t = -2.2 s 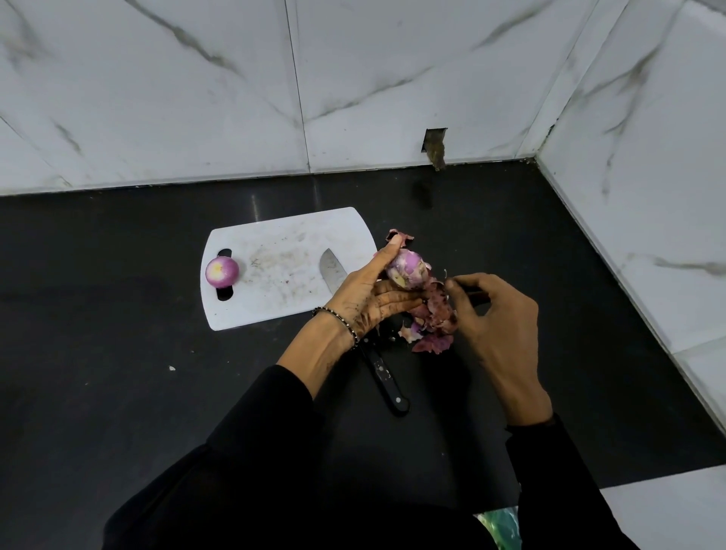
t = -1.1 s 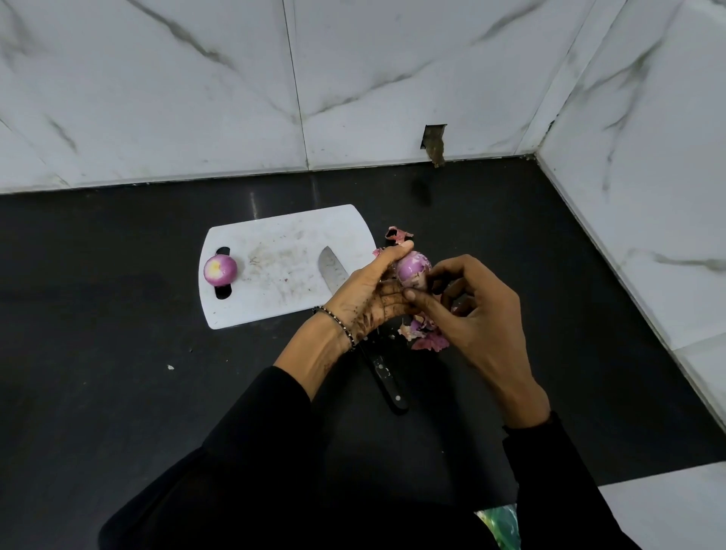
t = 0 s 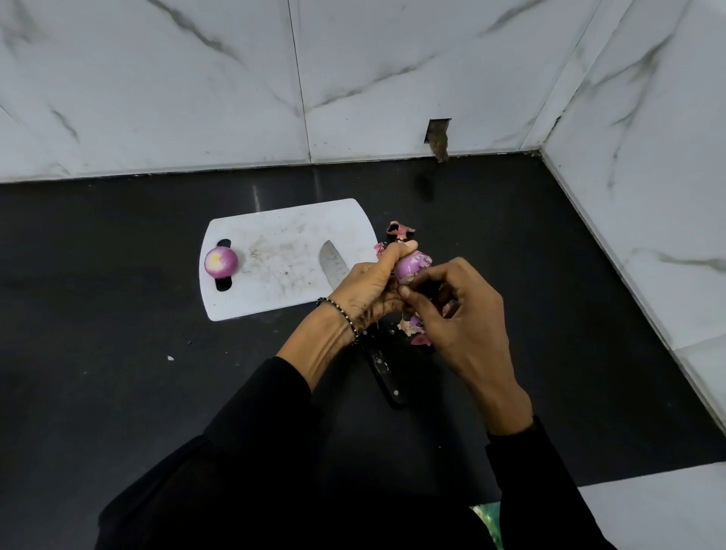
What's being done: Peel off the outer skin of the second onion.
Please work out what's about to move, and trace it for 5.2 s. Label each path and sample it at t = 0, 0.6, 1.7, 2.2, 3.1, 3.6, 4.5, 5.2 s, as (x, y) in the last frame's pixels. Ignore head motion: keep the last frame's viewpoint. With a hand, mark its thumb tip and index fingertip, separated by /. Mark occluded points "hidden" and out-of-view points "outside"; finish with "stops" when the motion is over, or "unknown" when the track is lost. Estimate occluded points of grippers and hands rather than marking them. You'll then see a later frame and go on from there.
right hand: (404, 291)/(412, 281) (408, 291)/(426, 263) (403, 291)/(410, 279) (405, 291)/(418, 268) (410, 287)/(429, 266) (405, 284)/(423, 261) (419, 285)/(420, 269) (433, 283)/(433, 270)

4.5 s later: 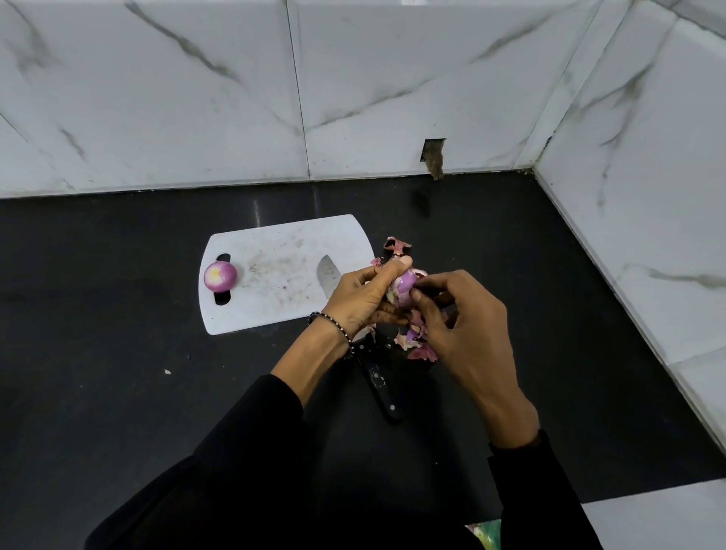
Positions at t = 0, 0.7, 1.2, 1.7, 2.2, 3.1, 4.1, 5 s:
partly peeled red onion: (405, 288) (395, 281) (402, 286) (404, 289) (401, 285) (400, 279) (393, 281) (396, 274)
left hand: (413, 259)/(414, 282) (405, 257)/(411, 278) (413, 269)/(426, 287) (411, 267)/(432, 284) (407, 265)/(422, 282) (397, 260)/(417, 271) (396, 259)/(415, 274) (394, 254)/(413, 268)
right hand: (414, 300)/(415, 284) (427, 298)/(428, 285) (414, 302)/(419, 285) (424, 300)/(420, 280) (422, 289)/(417, 280) (422, 284)/(417, 271) (410, 296)/(409, 287) (400, 287)/(404, 279)

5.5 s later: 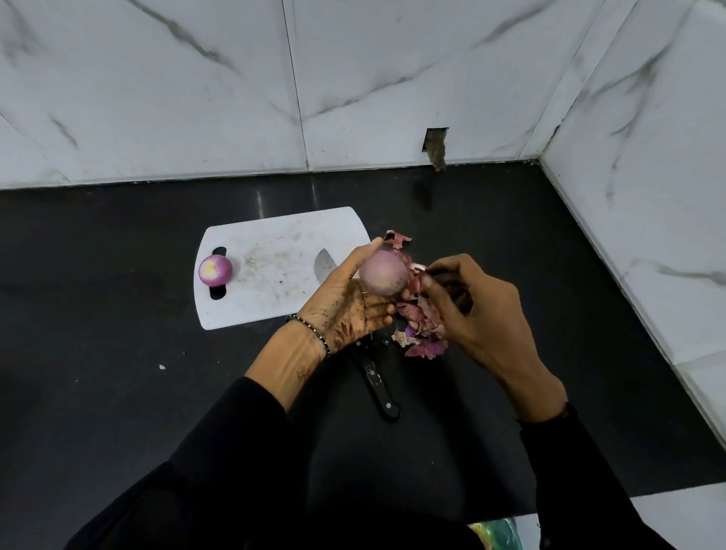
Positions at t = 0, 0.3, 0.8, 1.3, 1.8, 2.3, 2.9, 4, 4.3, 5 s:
partly peeled red onion: (385, 273) (385, 273) (393, 278) (397, 282) (389, 273) (391, 271) (383, 266) (382, 277) (383, 284) (382, 285)
left hand: (383, 244)/(410, 281) (385, 243)/(417, 282) (400, 243)/(408, 288) (406, 251)/(414, 289) (395, 243)/(416, 282) (394, 242)/(412, 282) (382, 238)/(406, 276) (395, 248)/(395, 294) (398, 256)/(389, 300) (395, 255)/(382, 300)
right hand: (427, 286)/(426, 273) (407, 294)/(407, 272) (406, 297)/(402, 275) (415, 301)/(406, 288) (405, 291)/(404, 269) (397, 285)/(400, 272) (407, 275)/(403, 269) (382, 302)/(394, 271) (377, 309)/(391, 278) (378, 307)/(387, 276)

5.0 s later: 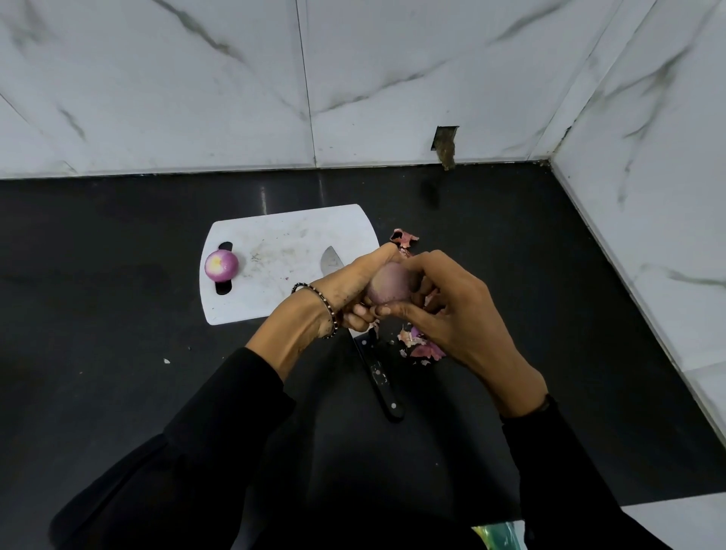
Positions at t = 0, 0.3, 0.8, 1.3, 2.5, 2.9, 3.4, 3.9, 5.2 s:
partly peeled red onion: (390, 285) (385, 285) (382, 284) (384, 285) (375, 296) (382, 292) (396, 304) (405, 300) (402, 294)
left hand: (404, 255)/(390, 299) (400, 256)/(385, 302) (395, 256)/(388, 297) (399, 255)/(389, 297) (381, 272)/(394, 309) (389, 270)/(401, 298) (407, 281)/(418, 293) (409, 263)/(433, 291) (434, 254)/(433, 287)
right hand: (387, 307)/(396, 276) (384, 308)/(400, 296) (399, 291)/(408, 270) (403, 285)/(406, 280) (399, 275)/(397, 273) (434, 252)/(407, 263) (423, 231)/(397, 229) (431, 246)/(418, 268) (394, 326)/(413, 287)

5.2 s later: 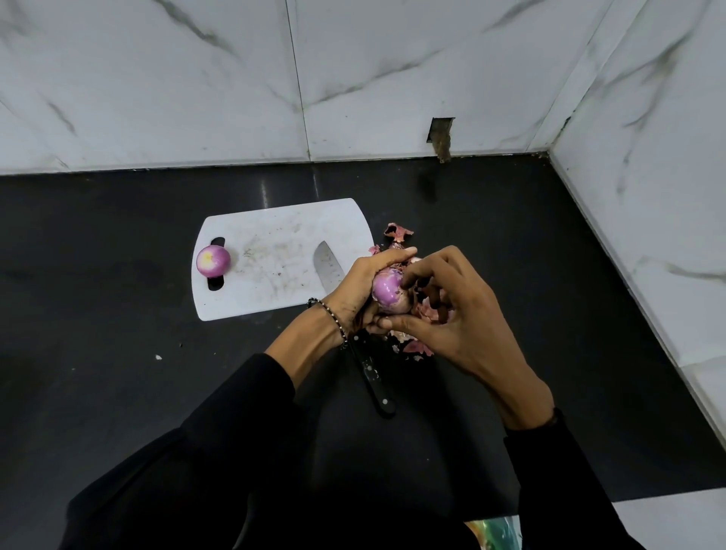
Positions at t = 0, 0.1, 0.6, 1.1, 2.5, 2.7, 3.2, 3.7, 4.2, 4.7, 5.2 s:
partly peeled red onion: (391, 289) (393, 288) (389, 288) (385, 293) (379, 289) (375, 285) (369, 276) (362, 274) (372, 276) stops
left hand: (423, 248)/(423, 281) (428, 246)/(423, 280) (418, 253)/(415, 300) (409, 257)/(401, 310) (406, 257)/(395, 308) (405, 252)/(386, 302) (401, 246)/(383, 290) (398, 245)/(382, 287) (392, 238)/(403, 267) (383, 243)/(400, 264) (380, 237)/(391, 260)
right hand: (383, 321)/(403, 282) (383, 321)/(404, 281) (382, 321)/(411, 287) (378, 327)/(399, 311) (368, 321)/(405, 283) (363, 317)/(397, 281) (356, 304)/(394, 268) (349, 304)/(387, 279) (389, 284)/(393, 274) (389, 288)/(393, 275) (408, 291)/(415, 282)

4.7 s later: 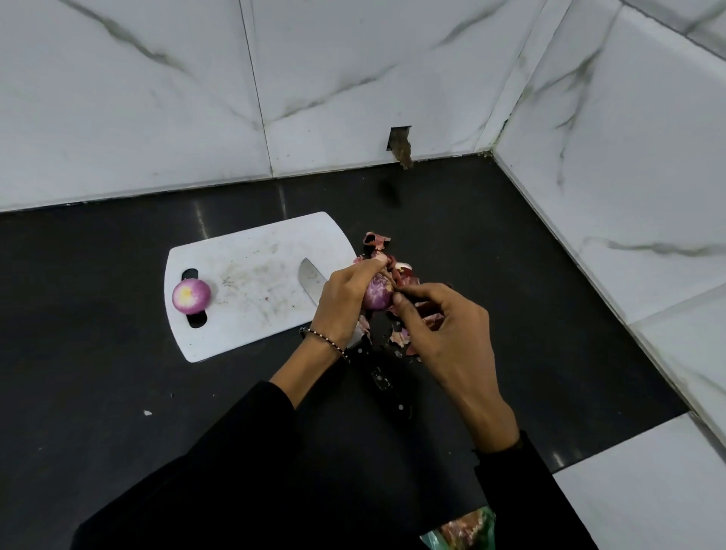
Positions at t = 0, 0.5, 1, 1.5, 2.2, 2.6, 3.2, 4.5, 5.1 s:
partly peeled red onion: (378, 291) (375, 287) (387, 299) (392, 309) (379, 287) (381, 295) (380, 296) (378, 302) (382, 306)
left hand: (381, 255)/(400, 273) (375, 249)/(389, 270) (397, 268)/(393, 278) (401, 268)/(414, 288) (380, 250)/(393, 263) (403, 256)/(415, 271) (403, 262)/(413, 271) (401, 272)/(415, 286) (409, 277)/(421, 290)
right hand: (398, 298)/(397, 286) (412, 298)/(417, 288) (388, 265)/(392, 241) (424, 237)/(399, 253) (400, 286)/(407, 268) (376, 324)/(391, 286) (372, 326)/(389, 294) (369, 332)/(388, 295) (373, 337)/(396, 301)

